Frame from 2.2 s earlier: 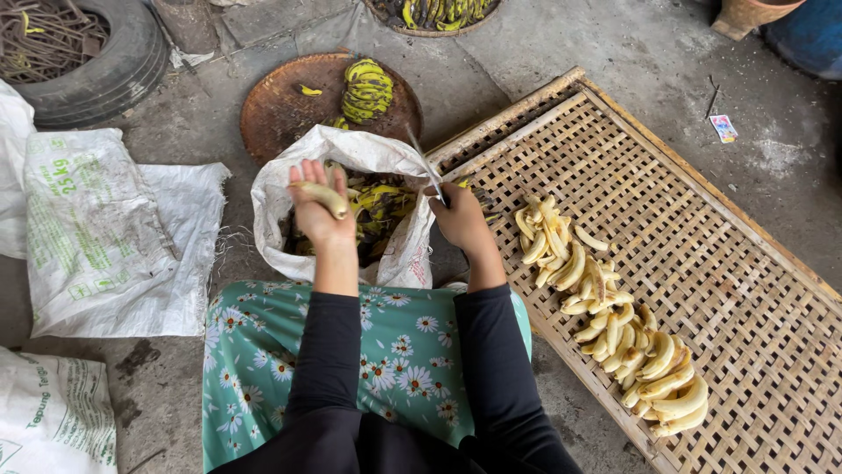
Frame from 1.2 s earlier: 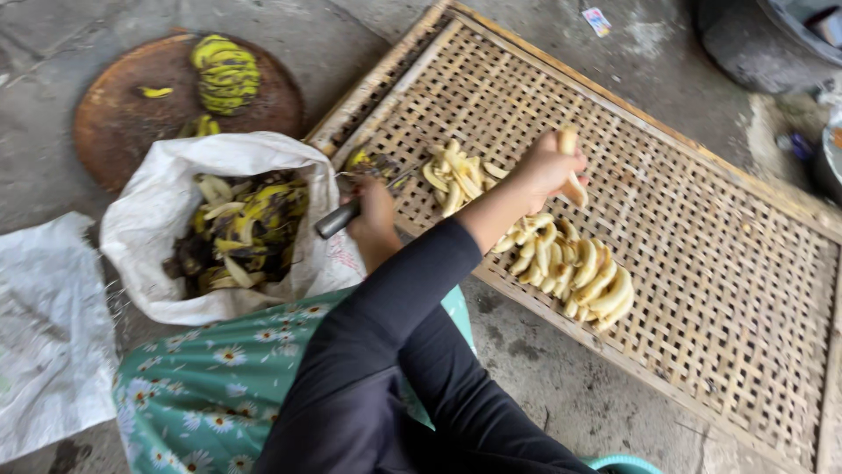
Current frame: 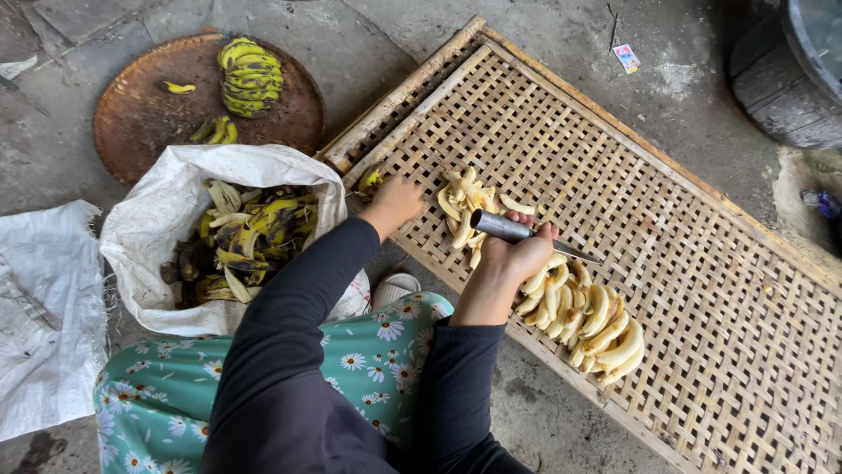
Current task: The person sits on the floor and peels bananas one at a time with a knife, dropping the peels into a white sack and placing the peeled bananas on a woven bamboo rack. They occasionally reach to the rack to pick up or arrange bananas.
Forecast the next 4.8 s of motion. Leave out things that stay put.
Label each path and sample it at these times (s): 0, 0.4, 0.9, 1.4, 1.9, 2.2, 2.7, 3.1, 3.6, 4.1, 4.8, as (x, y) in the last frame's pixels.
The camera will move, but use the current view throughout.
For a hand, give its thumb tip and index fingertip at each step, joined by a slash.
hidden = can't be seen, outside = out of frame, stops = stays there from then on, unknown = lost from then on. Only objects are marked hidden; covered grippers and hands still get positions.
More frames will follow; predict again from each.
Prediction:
knife with dark handle: (537, 238) (536, 232) (512, 179) (314, 191) (268, 204) (275, 202) (288, 189) (234, 234) (227, 272) (229, 250) (238, 260)
small banana with brown bruised flesh: hidden (398, 187) (402, 140) (284, 199) (226, 210) (199, 219) (157, 233) (216, 240) (227, 251) (241, 253) (235, 257)
left hand: (403, 212)/(411, 203) (406, 210)/(425, 185) (402, 131)/(414, 134) (276, 214)/(279, 188) (238, 239)/(237, 213) (238, 238)/(239, 212) (134, 252)/(135, 220) (182, 235)/(200, 222) (201, 231)/(219, 233) (219, 234)/(239, 235) (205, 236)/(219, 234)
right hand: (548, 230)/(553, 224) (542, 219)/(555, 215) (533, 172)/(509, 148) (329, 208)/(315, 162) (280, 217)/(270, 200) (277, 187)/(267, 212) (269, 172)/(280, 171) (234, 243)/(208, 196) (238, 287)/(196, 247) (239, 258)/(211, 234) (250, 275)/(216, 244)

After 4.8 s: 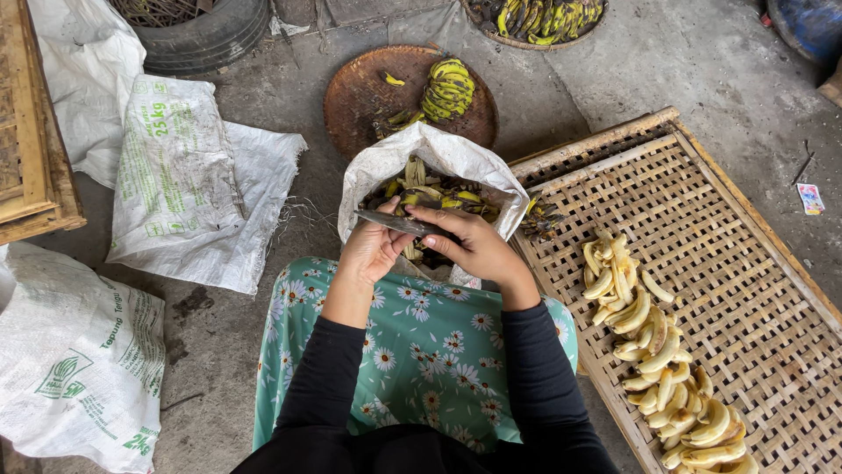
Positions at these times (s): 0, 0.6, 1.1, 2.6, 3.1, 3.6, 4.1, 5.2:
knife with dark handle: (421, 229) (474, 176) (426, 221) (446, 199) (445, 199) (476, 189) (427, 217) (481, 185)
small banana with brown bruised flesh: (401, 226) (416, 222) (406, 224) (417, 238) (417, 236) (367, 217) (372, 208) (377, 203)
left hand: (390, 201)/(399, 204) (399, 220)/(411, 198) (390, 215)/(400, 203) (405, 223)/(416, 223) (395, 221)/(417, 222) (337, 205)/(349, 198) (394, 205)/(375, 194) (371, 199)/(360, 181)
right hand: (425, 244)/(412, 210) (470, 184)/(461, 161) (430, 228)/(416, 199) (422, 210)/(426, 210) (426, 212)/(423, 209) (450, 195)/(448, 198) (410, 236)/(415, 223) (474, 193)/(477, 187)

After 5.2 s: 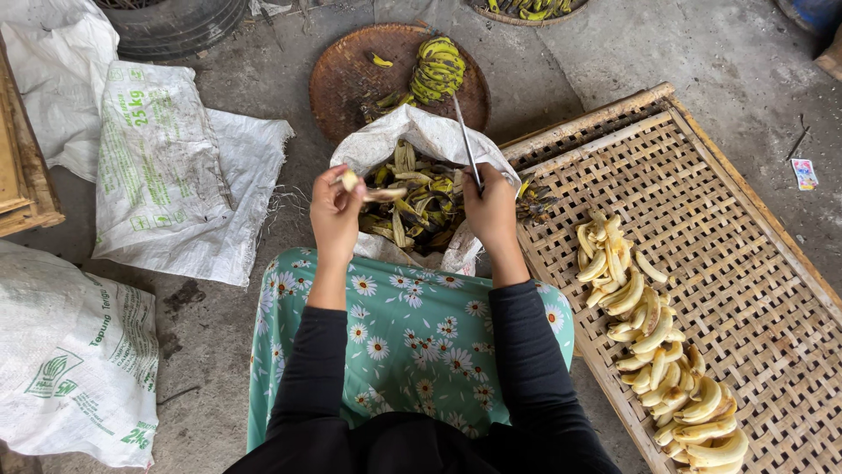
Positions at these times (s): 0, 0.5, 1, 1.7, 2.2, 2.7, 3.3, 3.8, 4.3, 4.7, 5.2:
knife with dark handle: (474, 169) (388, 222) (387, 220) (392, 205) (390, 192) (507, 186) (840, 455) (800, 373) (791, 353) (783, 338) (774, 322)
small banana with brown bruised flesh: (367, 190) (352, 172) (354, 175) (378, 193) (386, 196) (456, 191) (679, 341) hidden hidden hidden hidden
left hand: (361, 185)/(349, 167) (305, 152)/(329, 143) (310, 149)/(336, 145) (344, 159)/(370, 164) (357, 165)/(381, 166) (450, 163)/(455, 152) (669, 338)/(660, 311) (613, 288)/(636, 245) (548, 199)/(545, 189) (528, 180)/(509, 180) (509, 193)/(505, 183)
right hand: (466, 176)/(469, 170) (394, 233)/(385, 190) (393, 233)/(379, 194) (402, 220)/(391, 182) (402, 211)/(395, 174) (507, 199)/(521, 148) (794, 402)/(830, 424) (793, 360)/(829, 373) (780, 341)/(814, 351) (768, 335)/(800, 343) (766, 319)/(802, 325)

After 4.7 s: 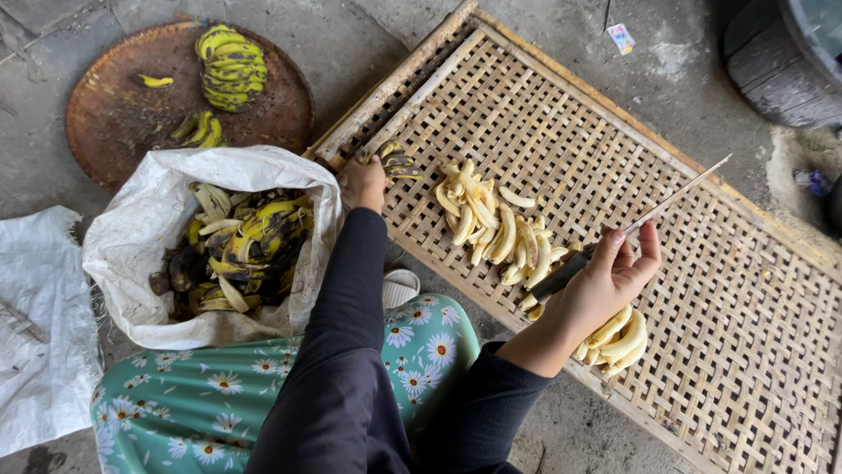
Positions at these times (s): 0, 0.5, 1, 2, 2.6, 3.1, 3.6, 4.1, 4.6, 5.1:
knife with dark handle: (630, 228) (619, 218) (602, 208) (600, 208) (338, 192) (249, 220) (267, 212) (237, 230) (216, 259) (254, 189)
small overripe banana: hidden hidden hidden (384, 182) (325, 195) (214, 232) (159, 232) (173, 221) (177, 221) (256, 292)
small bunch of blackened yellow bananas: (389, 163) (388, 176) (392, 183) (377, 179) (362, 194) stops
left hand: (377, 151)/(360, 158) (366, 172)/(357, 163) (392, 134)/(376, 119) (422, 181)/(402, 170) (331, 195)/(314, 166) (207, 243)/(203, 220) (147, 233)/(122, 213) (184, 229)/(170, 214) (186, 231)/(182, 202) (250, 309)/(279, 260)
right hand: (617, 231)/(645, 225) (611, 219)/(640, 211) (595, 210)/(618, 201) (594, 214)/(615, 204) (344, 211)/(354, 153) (251, 226)/(240, 209) (263, 193)/(256, 205) (243, 239)/(232, 194) (229, 271)/(198, 242) (262, 199)/(237, 166)

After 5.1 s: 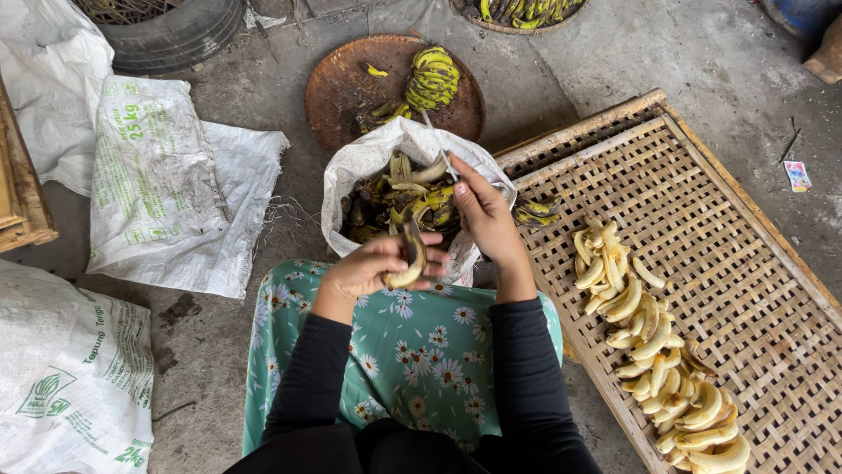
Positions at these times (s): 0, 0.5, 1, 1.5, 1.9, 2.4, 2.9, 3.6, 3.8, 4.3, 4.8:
knife with dark handle: (454, 175) (412, 220) (411, 217) (458, 167) (440, 204) (470, 172) (430, 197) (427, 219) (462, 203) (429, 213) (442, 206)
small overripe banana: (412, 253) (379, 213) (390, 218) (431, 256) (421, 232) (429, 250) (398, 213) (396, 198) (381, 192) (396, 199) (393, 202)
left hand: (405, 263)/(437, 237) (367, 196)/(376, 193) (379, 198)/(386, 194) (423, 273)/(435, 246) (423, 242)/(425, 224) (427, 260)/(434, 239) (412, 222)/(391, 193) (407, 202)/(387, 180) (399, 201)/(370, 174) (379, 199)/(392, 195) (387, 204)/(387, 178)
right hand: (456, 184)/(451, 153) (415, 233)/(414, 183) (411, 229)/(404, 195) (459, 187)/(461, 156) (421, 220)/(422, 201) (445, 186)/(456, 170) (435, 206)/(430, 179) (433, 211)/(416, 189) (464, 187)/(449, 192) (408, 216)/(411, 201) (423, 205)/(421, 197)

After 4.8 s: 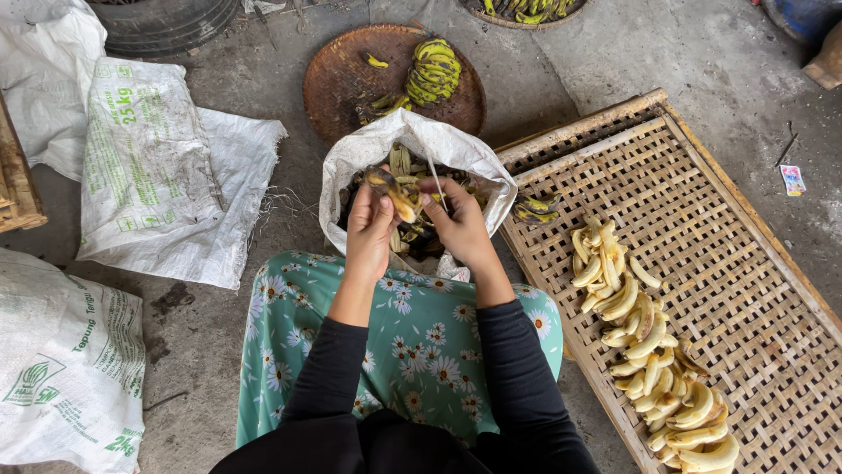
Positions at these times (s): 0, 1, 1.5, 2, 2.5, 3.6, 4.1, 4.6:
knife with dark handle: (442, 200) (433, 200) (446, 190) (417, 211) (396, 220) (401, 211) (403, 200) (461, 206)
small overripe banana: (393, 195) (401, 212) (412, 207) (376, 189) (366, 180) (392, 200) (402, 201) (411, 199)
left hand: (387, 197)/(387, 170) (386, 194)/(394, 190) (400, 196)/(401, 180) (342, 166)/(363, 148) (324, 152)/(348, 140) (358, 160)/(376, 159) (371, 169)/(390, 157) (399, 176)/(407, 158)
right hand: (424, 199)/(421, 191) (416, 207)/(412, 205) (431, 195)/(425, 193) (427, 216)/(414, 189) (409, 238)/(398, 201) (411, 230)/(406, 191) (410, 218)/(404, 182) (446, 210)/(433, 165)

